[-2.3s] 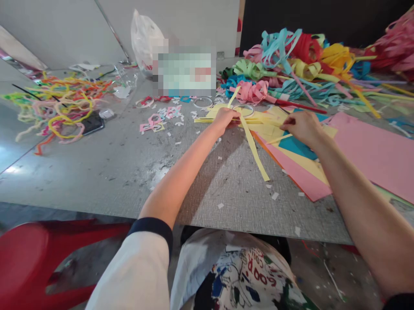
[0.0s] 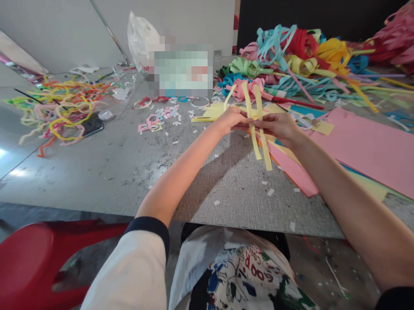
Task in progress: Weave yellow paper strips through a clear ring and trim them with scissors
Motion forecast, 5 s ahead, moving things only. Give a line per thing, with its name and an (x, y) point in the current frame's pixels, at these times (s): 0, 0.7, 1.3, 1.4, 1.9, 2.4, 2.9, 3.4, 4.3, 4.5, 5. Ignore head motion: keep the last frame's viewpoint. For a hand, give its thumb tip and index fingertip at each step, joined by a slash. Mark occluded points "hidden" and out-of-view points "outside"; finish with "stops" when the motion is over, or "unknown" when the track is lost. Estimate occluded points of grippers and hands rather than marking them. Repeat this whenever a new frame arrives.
narrow yellow paper strip: (261, 126) (261, 128) (268, 122) (266, 121) (257, 122) (258, 124) (252, 122) (254, 124) (249, 124) stops
left hand: (256, 122)/(255, 117) (254, 127)/(258, 117) (249, 127)/(255, 117) (249, 126)/(255, 116) (254, 125)/(259, 115) (259, 128)/(261, 118) (254, 122)/(255, 116) (255, 125)/(256, 116) (253, 129)/(255, 119) stops
right hand: (249, 124)/(255, 122) (246, 124)/(254, 125) (257, 117)/(259, 120) (258, 116)/(258, 118) (250, 118)/(257, 119) (249, 116)/(256, 118) (246, 127)/(257, 123) (248, 127)/(255, 122) (257, 115)/(259, 120) (254, 121)/(258, 121) (243, 123)/(252, 125)

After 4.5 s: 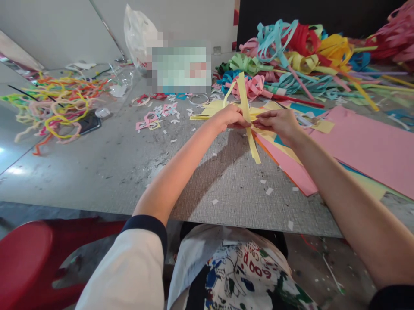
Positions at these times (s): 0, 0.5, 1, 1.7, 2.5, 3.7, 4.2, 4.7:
narrow yellow paper strip: (247, 119) (247, 119) (250, 118) (249, 112) (251, 115) (240, 114) hidden hidden
left hand: (250, 128)/(254, 118) (250, 125)/(256, 116) (254, 116)/(253, 112) (246, 104)/(244, 103) (240, 117)/(242, 121) (226, 113)/(230, 111) (220, 110)/(223, 110) (220, 113)/(224, 115)
right hand: (253, 119)/(258, 119) (242, 121)/(251, 123) (244, 129)/(251, 125) (248, 123)/(255, 122) (253, 119)/(255, 118) (253, 112)/(253, 113) (249, 105)/(249, 108) (235, 110)/(235, 116)

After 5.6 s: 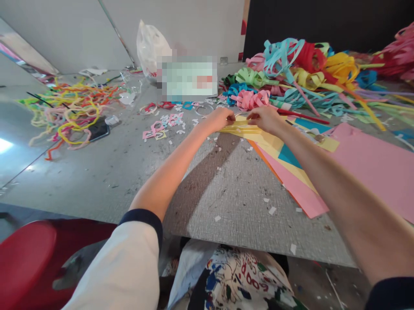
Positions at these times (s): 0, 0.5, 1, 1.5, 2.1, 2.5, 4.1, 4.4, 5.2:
wider yellow paper strip: hidden (239, 130) (242, 127) (244, 123) (260, 120) (261, 109) (254, 114) (249, 111) (246, 109)
white-handled scissors: (310, 133) (310, 133) (310, 133) (310, 133) hidden hidden (284, 117) (277, 124) (267, 137)
left hand: (229, 123)/(234, 124) (229, 125)/(233, 124) (231, 131)/(234, 129) (245, 127)/(244, 128) (258, 138)/(259, 137) (259, 135)/(264, 125) (258, 132)/(258, 122) (256, 125)/(255, 116) (251, 122)/(250, 114)
right hand: (248, 123)/(245, 123) (245, 130)/(245, 128) (253, 127)/(250, 127) (255, 110)/(262, 107) (258, 102)/(261, 107) (257, 115)/(258, 114) (284, 124)/(279, 131) (267, 125)/(282, 136) (258, 141)/(276, 151)

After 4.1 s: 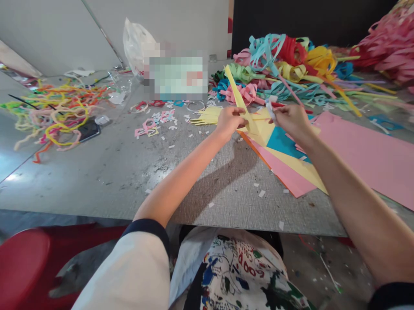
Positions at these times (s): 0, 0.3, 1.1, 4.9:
wider yellow paper strip: (242, 105) (237, 103) (234, 101) (238, 103)
white-handled scissors: (271, 108) (264, 113) (255, 126) hidden
left hand: (247, 123)/(246, 113) (244, 117)/(243, 107) (240, 114)/(239, 106) (240, 119)/(242, 105)
right hand: (271, 114)/(267, 122) (254, 115)/(269, 125) (246, 129)/(264, 139) unknown

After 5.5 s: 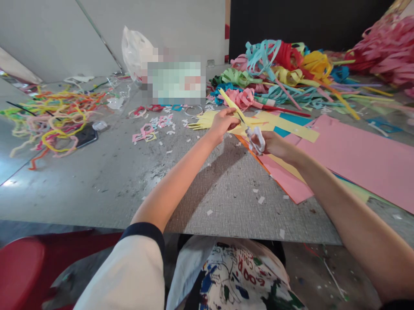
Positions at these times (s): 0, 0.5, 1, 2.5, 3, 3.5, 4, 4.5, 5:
wider yellow paper strip: (236, 110) (235, 108) (236, 110) (236, 111) (236, 114) (237, 114) (236, 116) (238, 118) (238, 120)
right hand: (246, 142)/(255, 145) (245, 142)/(255, 144) (241, 138)/(253, 144) (248, 138)/(253, 143) (248, 142)/(252, 144) (240, 132)/(251, 143) (244, 140)/(251, 143) stops

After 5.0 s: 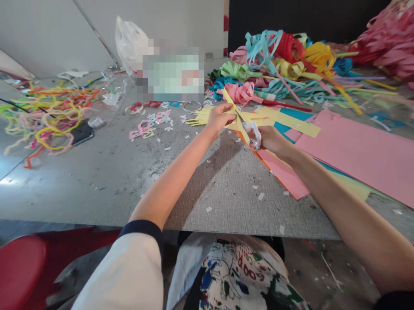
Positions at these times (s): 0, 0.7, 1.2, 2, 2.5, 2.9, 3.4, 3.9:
wider yellow paper strip: (237, 115) (239, 119) (241, 121) (239, 123) (240, 127) stops
right hand: (241, 135)/(253, 140) (239, 133)/(254, 141) (244, 133)/(254, 140) (240, 132)/(254, 140) (238, 131)/(252, 139) (237, 129)/(249, 138) (237, 126)/(252, 138) (236, 124)/(254, 138)

